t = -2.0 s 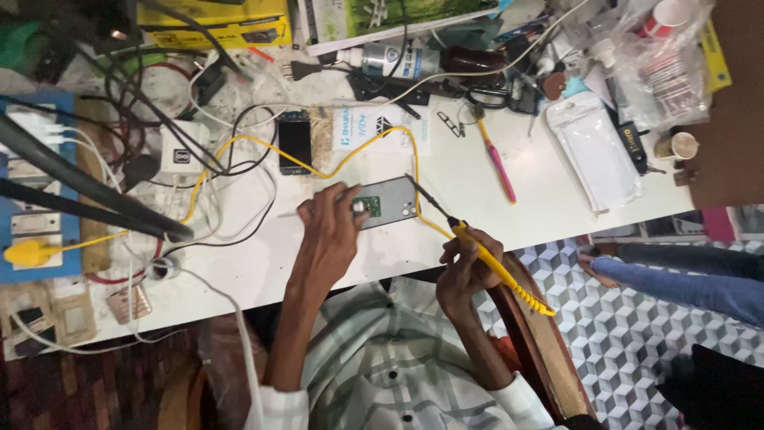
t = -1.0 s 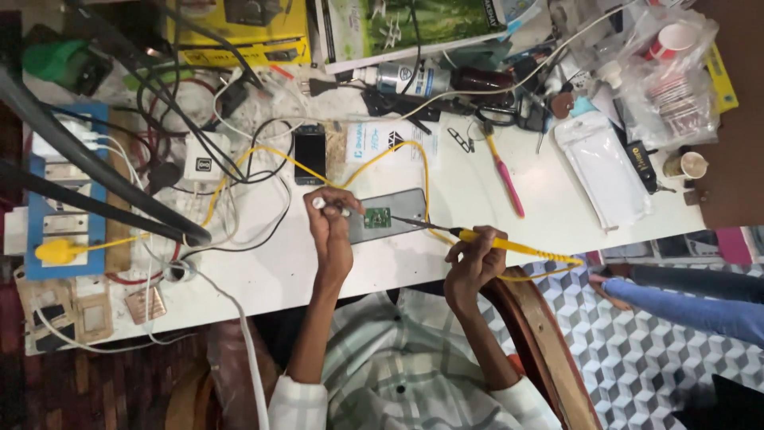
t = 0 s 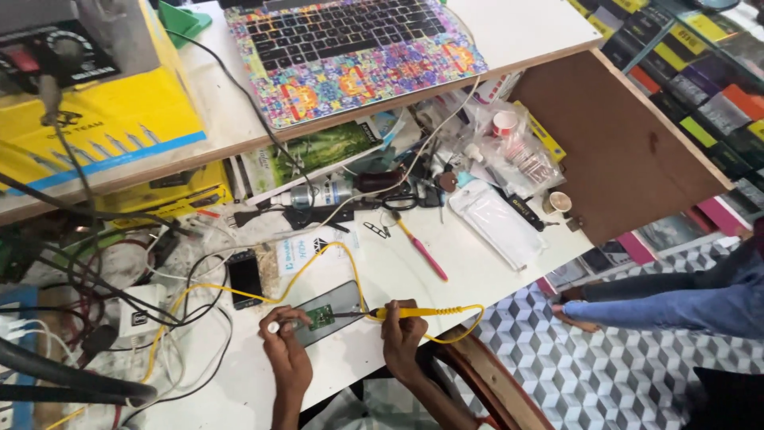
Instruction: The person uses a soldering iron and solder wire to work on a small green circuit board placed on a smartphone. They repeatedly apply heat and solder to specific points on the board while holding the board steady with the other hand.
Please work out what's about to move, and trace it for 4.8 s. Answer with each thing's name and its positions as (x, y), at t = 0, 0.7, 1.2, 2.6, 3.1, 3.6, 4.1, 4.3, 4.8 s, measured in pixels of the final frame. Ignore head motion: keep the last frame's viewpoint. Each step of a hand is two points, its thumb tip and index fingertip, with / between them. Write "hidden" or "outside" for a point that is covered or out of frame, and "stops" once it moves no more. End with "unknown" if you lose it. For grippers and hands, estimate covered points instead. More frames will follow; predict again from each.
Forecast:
yellow soldering iron: (403, 312) (401, 307) (420, 304) (411, 304) (412, 309) (411, 311) (409, 309) (410, 308) (402, 311)
white-capped solder wire tube: (273, 327) (281, 341) (280, 350) (285, 345) (290, 346) stops
left hand: (287, 322)/(288, 310) (290, 339)/(291, 315) (291, 345)/(288, 333) (292, 343)/(295, 330) (292, 344)/(300, 330) (294, 345)/(302, 330) stops
right hand: (393, 302)/(386, 311) (388, 296)/(386, 304) (423, 295)/(413, 301) (407, 294)/(403, 304) (409, 297)/(403, 308) (407, 298)/(402, 309) (407, 295)/(402, 307) (409, 295)/(404, 307) (394, 297)/(392, 308)

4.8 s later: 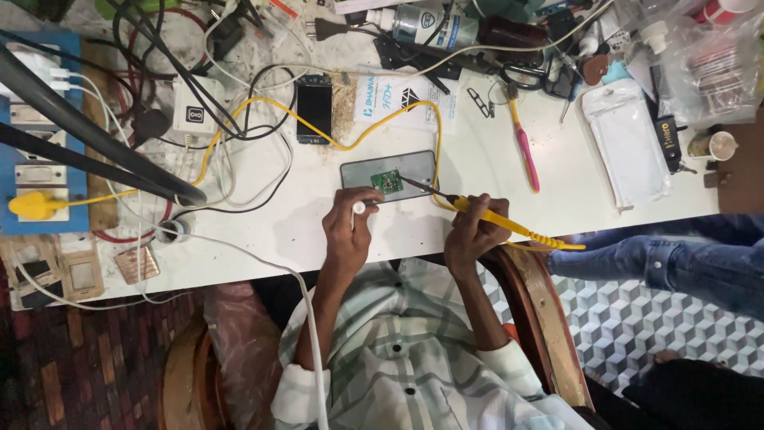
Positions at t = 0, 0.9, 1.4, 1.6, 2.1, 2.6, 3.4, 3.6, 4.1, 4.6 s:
yellow soldering iron: (483, 214) (476, 196) (495, 216) (494, 209) (528, 186) (498, 207) stops
right hand: (483, 195)/(473, 205) (433, 177)/(440, 185) (498, 199)/(486, 206) (499, 195)/(489, 203) (540, 170)/(524, 176) (502, 195)/(491, 200) (496, 197)/(488, 202) stops

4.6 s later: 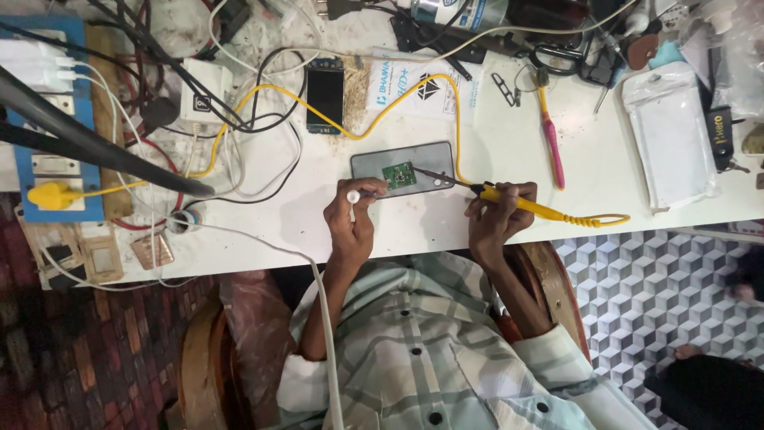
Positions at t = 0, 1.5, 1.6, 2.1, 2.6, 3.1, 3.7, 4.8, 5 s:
yellow soldering iron: (509, 199) (496, 185) (502, 195) (506, 203) (502, 205) stops
right hand: (515, 190)/(501, 192) (477, 169)/(481, 183) (496, 176)/(493, 184) (506, 194)/(501, 195) (500, 193)/(495, 195) (498, 192)/(493, 195) (501, 195)/(495, 195) (497, 190)/(493, 194) (496, 190)/(493, 195)

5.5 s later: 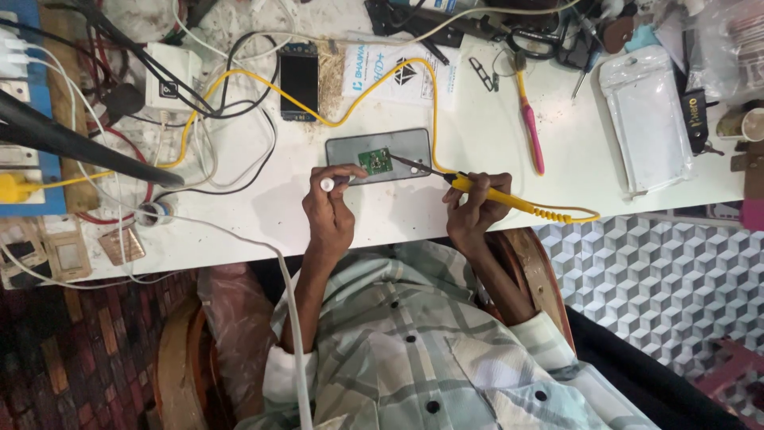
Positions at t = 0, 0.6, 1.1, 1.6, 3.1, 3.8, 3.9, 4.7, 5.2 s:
right hand: (484, 178)/(477, 181) (475, 185)/(471, 186) (477, 183)/(474, 184) (473, 178)/(471, 183) (483, 171)/(475, 176) (478, 161)/(476, 172) (479, 162)/(476, 173) (478, 162)/(474, 173) (493, 171)/(479, 171)

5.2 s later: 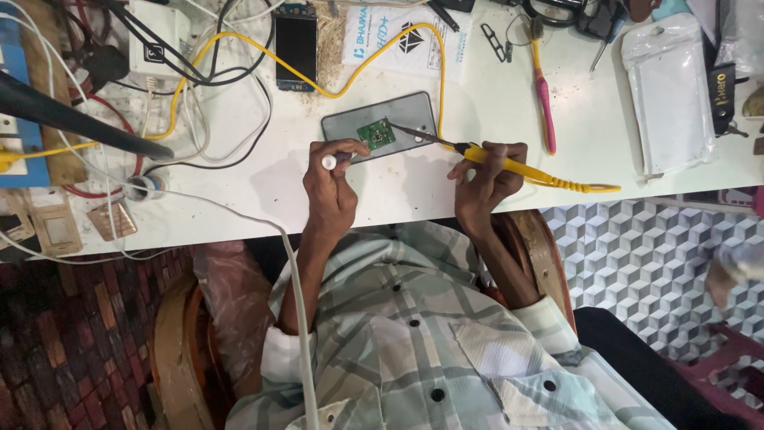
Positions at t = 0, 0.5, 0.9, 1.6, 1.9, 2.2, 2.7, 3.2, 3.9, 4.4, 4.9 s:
yellow soldering iron: (495, 161) (490, 161) (493, 161) (492, 160) (490, 160) (492, 158) (497, 164) (502, 172) (521, 163) (511, 154) (504, 150)
left hand: (338, 159)/(349, 144) (335, 159)/(346, 142) (334, 157)/(341, 141) (337, 153)/(347, 144) (337, 158)/(347, 147) (337, 162)/(345, 144) (332, 162)/(341, 149) (338, 166)/(349, 151) (334, 173)/(352, 155) (333, 165)/(342, 152) (338, 162)/(348, 149)
right hand: (502, 150)/(486, 151) (491, 143)/(484, 155) (499, 151)/(486, 150) (495, 147)/(483, 149) (491, 143)/(483, 150) (492, 143)/(484, 150) (493, 151)/(485, 149) (488, 157)/(489, 140) (519, 149)/(504, 147) (509, 133)/(495, 138) (501, 140)/(490, 142)

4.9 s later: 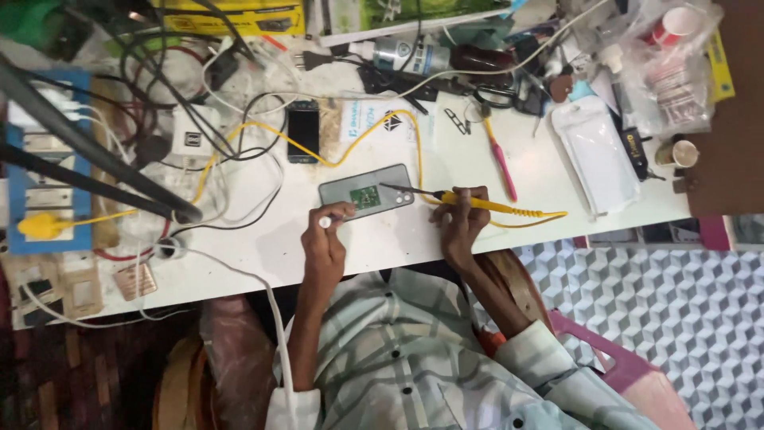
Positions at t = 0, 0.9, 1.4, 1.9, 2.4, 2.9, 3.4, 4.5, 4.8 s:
yellow soldering iron: (470, 202) (472, 207) (469, 206) (467, 210) (462, 206) (461, 207) (464, 202) (454, 217) (450, 219)
right hand: (466, 193)/(459, 197) (467, 195)/(460, 194) (464, 196)/(458, 196) (462, 198)/(456, 199) (458, 198)/(452, 199) (458, 196)/(454, 202) (461, 193)/(453, 196) (438, 202)/(445, 208) (434, 204)/(442, 211)

